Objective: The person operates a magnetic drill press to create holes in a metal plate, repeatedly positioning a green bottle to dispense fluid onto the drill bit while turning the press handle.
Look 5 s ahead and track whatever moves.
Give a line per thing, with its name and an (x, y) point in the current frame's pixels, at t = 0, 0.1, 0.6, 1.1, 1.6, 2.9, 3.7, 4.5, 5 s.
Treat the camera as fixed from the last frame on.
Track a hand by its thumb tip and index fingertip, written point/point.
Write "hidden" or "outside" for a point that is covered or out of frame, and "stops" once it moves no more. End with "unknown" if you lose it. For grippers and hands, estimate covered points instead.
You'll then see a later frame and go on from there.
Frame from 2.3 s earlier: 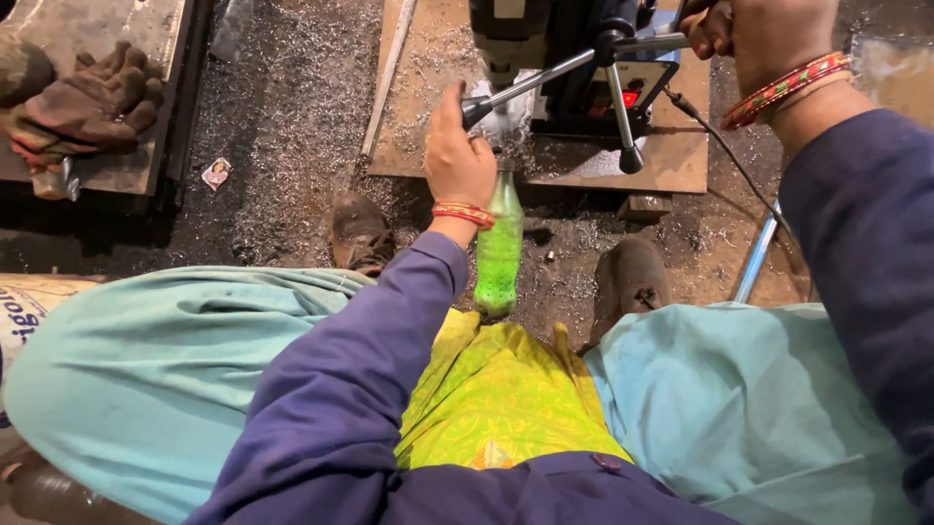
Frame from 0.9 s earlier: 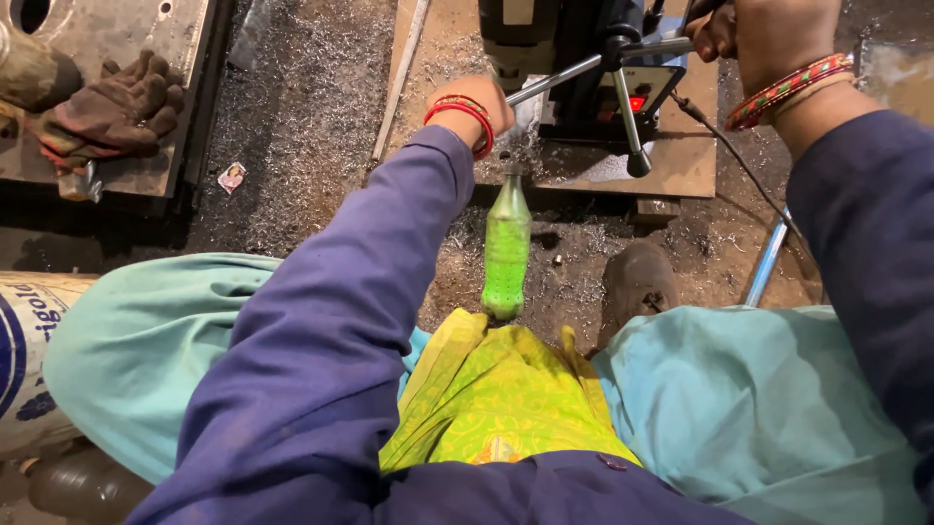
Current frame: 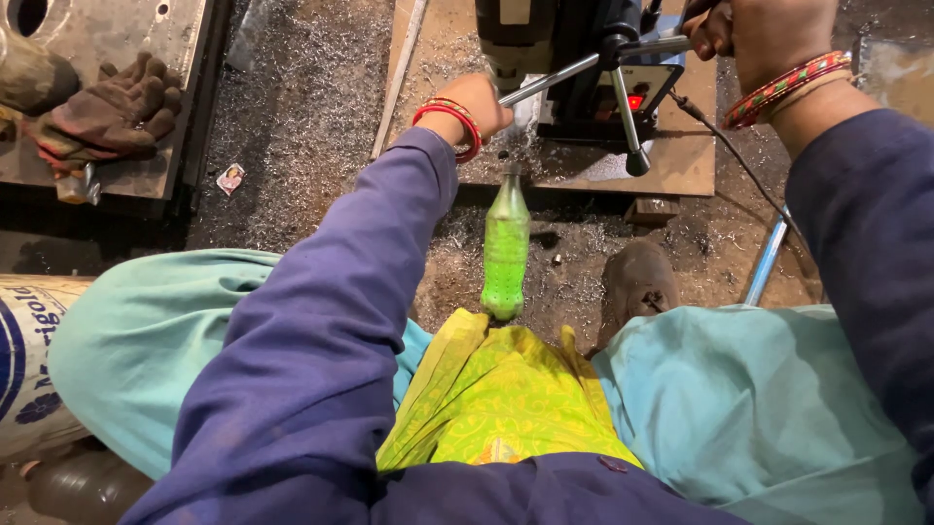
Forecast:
left hand: (506, 114)/(488, 108) (506, 114)/(488, 106) (515, 114)/(497, 116) (518, 113)/(502, 123) stops

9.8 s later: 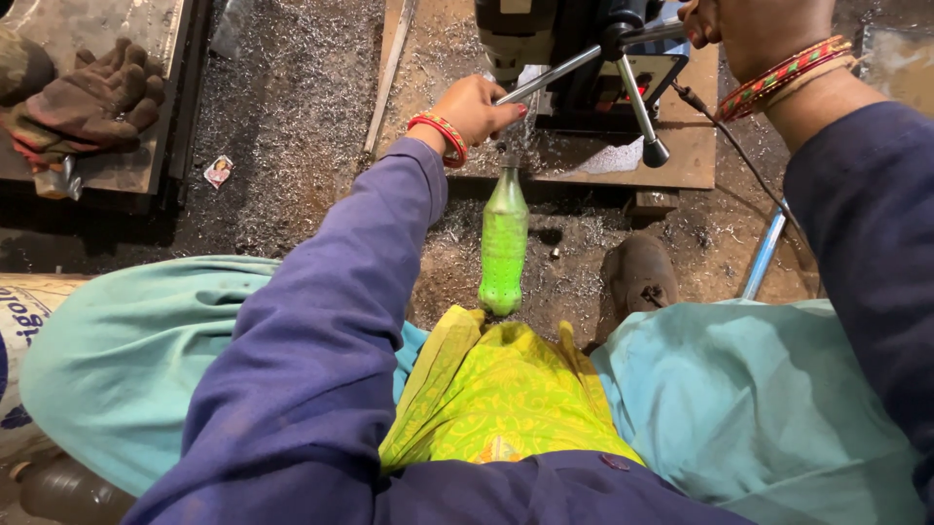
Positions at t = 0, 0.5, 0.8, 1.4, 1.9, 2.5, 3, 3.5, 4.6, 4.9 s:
left hand: (523, 111)/(510, 122) (486, 185)/(451, 189) (524, 256)/(477, 243) (525, 243)/(486, 236) (524, 238)/(486, 230) (516, 244)/(479, 228) (501, 219)/(468, 225) (463, 128)/(466, 97) (500, 119)/(485, 117) (503, 117)/(485, 118)
right hand: outside/(715, 33) (698, 0)/(698, 30) outside/(696, 28) (690, 10)/(697, 37) outside/(701, 32) outside/(698, 22) outside/(703, 5) outside/(681, 11) outside/(685, 7) outside/(686, 6)

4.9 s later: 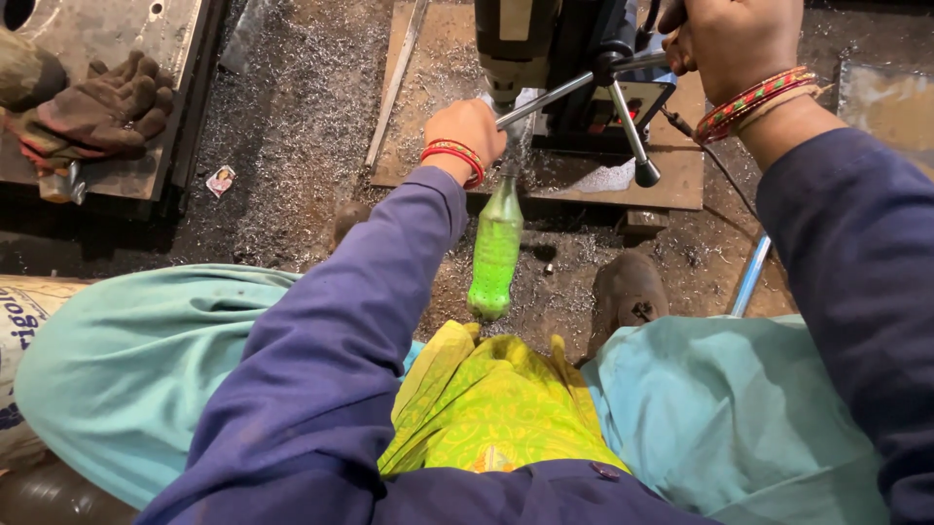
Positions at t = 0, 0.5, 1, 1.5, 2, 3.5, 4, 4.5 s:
right hand: outside/(681, 31) outside/(672, 32) outside/(680, 37) outside/(675, 34) outside/(670, 32) (690, 3)/(670, 31) (680, 6)/(669, 30) (681, 4)/(673, 16)

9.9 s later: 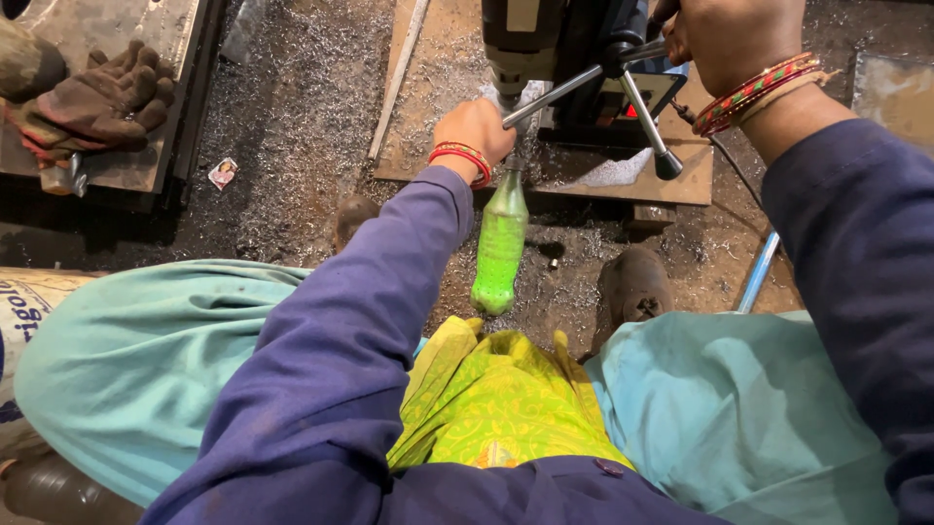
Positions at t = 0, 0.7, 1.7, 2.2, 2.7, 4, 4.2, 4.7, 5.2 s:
right hand: (708, 16)/(714, 22) (686, 12)/(693, 24) (687, 8)/(692, 17) (705, 15)/(709, 19) (697, 13)/(705, 20) (689, 14)/(699, 18) (689, 12)/(704, 18) (707, 6)/(708, 16) (690, 10)/(693, 13)

